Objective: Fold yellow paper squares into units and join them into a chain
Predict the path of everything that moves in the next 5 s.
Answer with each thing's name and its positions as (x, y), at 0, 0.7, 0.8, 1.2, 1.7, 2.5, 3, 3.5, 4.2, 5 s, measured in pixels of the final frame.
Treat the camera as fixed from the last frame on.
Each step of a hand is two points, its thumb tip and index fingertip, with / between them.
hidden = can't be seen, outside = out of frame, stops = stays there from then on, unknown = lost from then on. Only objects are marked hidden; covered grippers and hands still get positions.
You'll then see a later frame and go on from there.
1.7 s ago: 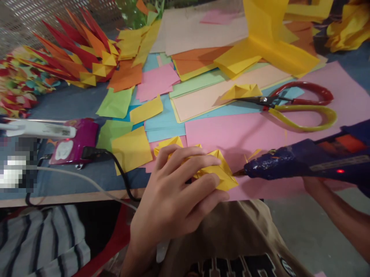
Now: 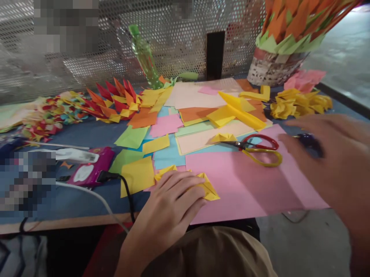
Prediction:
yellow origami chain: (188, 181) (188, 179) (188, 179) (189, 179) (190, 180) (189, 180) (189, 179) (192, 177) (197, 177) (197, 177)
folded yellow paper unit: (223, 138) (232, 150) (231, 160) (235, 178) (224, 184) (216, 191) (217, 190) (218, 184) (220, 183) (230, 188)
left hand: (202, 197)/(207, 198) (206, 198)/(209, 196) (207, 197)/(211, 194) (207, 198)/(209, 197) (207, 197)/(208, 195) (208, 187)/(206, 190) (210, 182)/(207, 187) (208, 188)/(211, 187) (210, 207)/(215, 191) (210, 207)/(217, 189)
right hand: (286, 144)/(287, 124) (234, 166)/(238, 156) (236, 180)/(239, 167) (237, 187)/(239, 162) (232, 184)/(225, 180) (225, 188)/(217, 182) (226, 185)/(218, 178) (243, 212)/(220, 202) (250, 219)/(224, 206) (330, 106)/(329, 101)

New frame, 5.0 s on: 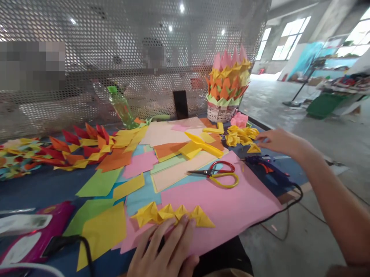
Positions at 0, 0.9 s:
yellow origami chain: (173, 215) (160, 216)
folded yellow paper unit: (254, 148) (211, 214)
left hand: (189, 247)/(194, 223) (206, 223)/(198, 195)
right hand: (256, 137)/(255, 133) (214, 227)/(215, 207)

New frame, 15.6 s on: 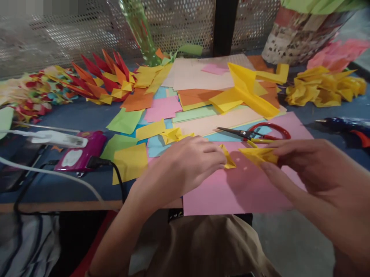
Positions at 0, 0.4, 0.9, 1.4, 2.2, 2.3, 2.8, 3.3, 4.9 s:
yellow origami chain: (198, 144) (199, 143) (199, 143) (197, 144) (204, 143) (206, 140) (207, 142) (209, 141) (222, 144)
folded yellow paper unit: (259, 155) (253, 155) (251, 152) (237, 156) (239, 157) (236, 155) (244, 156) (262, 157) (263, 174)
left hand: (224, 166)/(227, 166) (221, 166)/(229, 165) (222, 167)/(224, 166) (221, 162)/(223, 161) (226, 148)/(224, 150) (226, 151)/(224, 152) (223, 169)/(226, 163) (223, 173)/(230, 163) (257, 167)/(295, 155)
right hand: (264, 169)/(269, 153) (262, 168)/(263, 160) (257, 166)/(260, 147) (247, 161)/(245, 147) (248, 162)/(239, 151) (248, 171)/(235, 165) (256, 179)/(233, 167) (283, 173)/(254, 157) unknown

